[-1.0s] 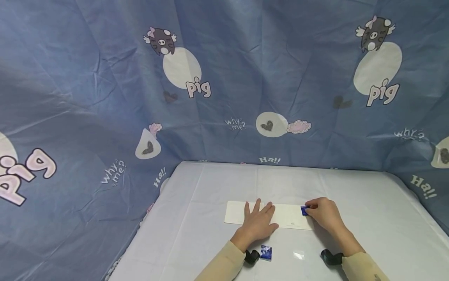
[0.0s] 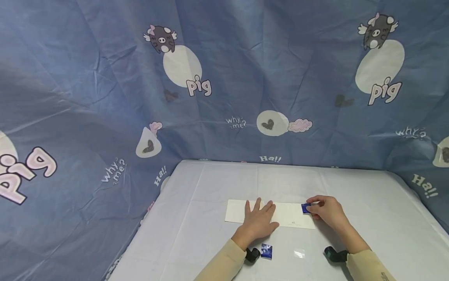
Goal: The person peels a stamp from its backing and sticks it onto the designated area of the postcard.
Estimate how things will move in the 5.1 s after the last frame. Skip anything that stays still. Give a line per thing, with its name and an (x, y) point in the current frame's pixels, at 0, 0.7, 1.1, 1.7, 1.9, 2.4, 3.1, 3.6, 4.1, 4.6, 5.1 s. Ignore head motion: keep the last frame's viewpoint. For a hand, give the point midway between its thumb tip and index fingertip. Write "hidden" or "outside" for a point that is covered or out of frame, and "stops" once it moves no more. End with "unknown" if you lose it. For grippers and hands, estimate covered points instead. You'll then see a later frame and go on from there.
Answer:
right hand: (303, 206) (302, 208) (301, 207) (301, 208) (301, 210) (302, 210) (304, 213) (295, 217) (296, 222) (296, 222) (300, 213)

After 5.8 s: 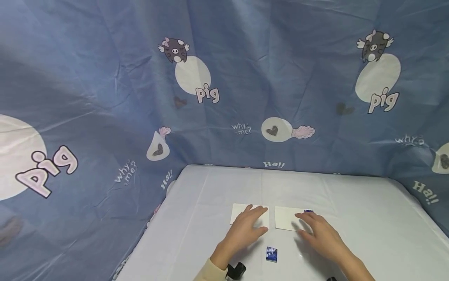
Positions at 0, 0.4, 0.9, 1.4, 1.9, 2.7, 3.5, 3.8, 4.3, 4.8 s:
blue stamp: (272, 254) (272, 254) (272, 254) (272, 253) (272, 253) (273, 254) (273, 243) (273, 241) stops
left hand: (262, 218) (262, 226) (265, 241) (266, 249) (265, 253) (266, 252) (266, 240) stops
right hand: (292, 222) (282, 230) (270, 243) (269, 252) (268, 255) (270, 256) (272, 244) (272, 242) stops

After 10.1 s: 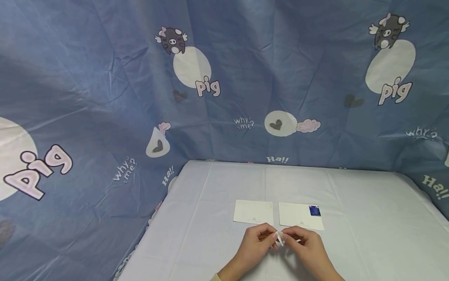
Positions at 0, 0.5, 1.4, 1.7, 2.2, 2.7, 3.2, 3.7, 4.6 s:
blue stamp: (278, 237) (277, 237) (272, 228) (270, 226) (269, 226) (270, 227) (271, 228) (276, 235) (279, 235)
clear stamp backing film: (281, 238) (282, 237) (280, 239) (279, 242) (279, 246) (279, 249) hidden hidden hidden
left hand: (274, 236) (272, 236) (264, 227) (261, 225) (261, 225) (261, 225) (263, 227) (271, 234) (274, 237)
right hand: (276, 233) (279, 233) (279, 234) (276, 239) (275, 245) (275, 244) (277, 236) stops

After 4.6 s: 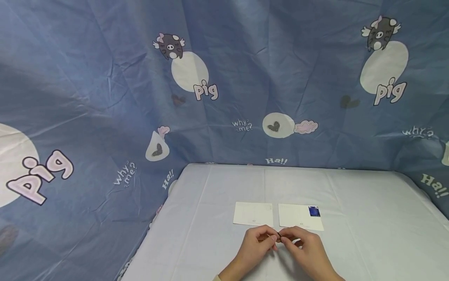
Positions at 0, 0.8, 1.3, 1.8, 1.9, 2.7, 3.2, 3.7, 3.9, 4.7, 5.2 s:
blue stamp: (279, 236) (280, 236) (280, 237) (279, 238) (279, 239) (280, 237) (282, 232) (280, 227) (279, 224) (273, 212) (270, 205)
left hand: (273, 238) (271, 235) (269, 233) (264, 228) (263, 227) (250, 217) (247, 213) (242, 211) (240, 211) (235, 209) (236, 210)
right hand: (275, 237) (278, 236) (279, 236) (278, 237) (278, 237) (278, 235) (281, 230) (278, 225) (278, 223) (271, 211) (268, 204)

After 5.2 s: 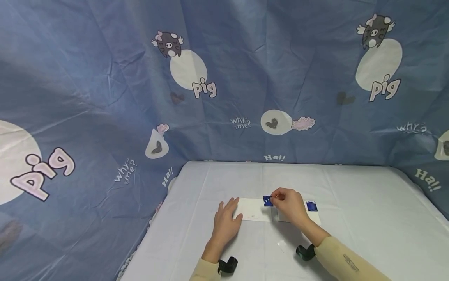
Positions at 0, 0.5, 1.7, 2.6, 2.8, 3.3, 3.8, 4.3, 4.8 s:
right hand: (266, 199) (265, 198) (263, 201) (262, 202) (261, 203) (262, 203) (264, 196) (261, 207) (261, 213)

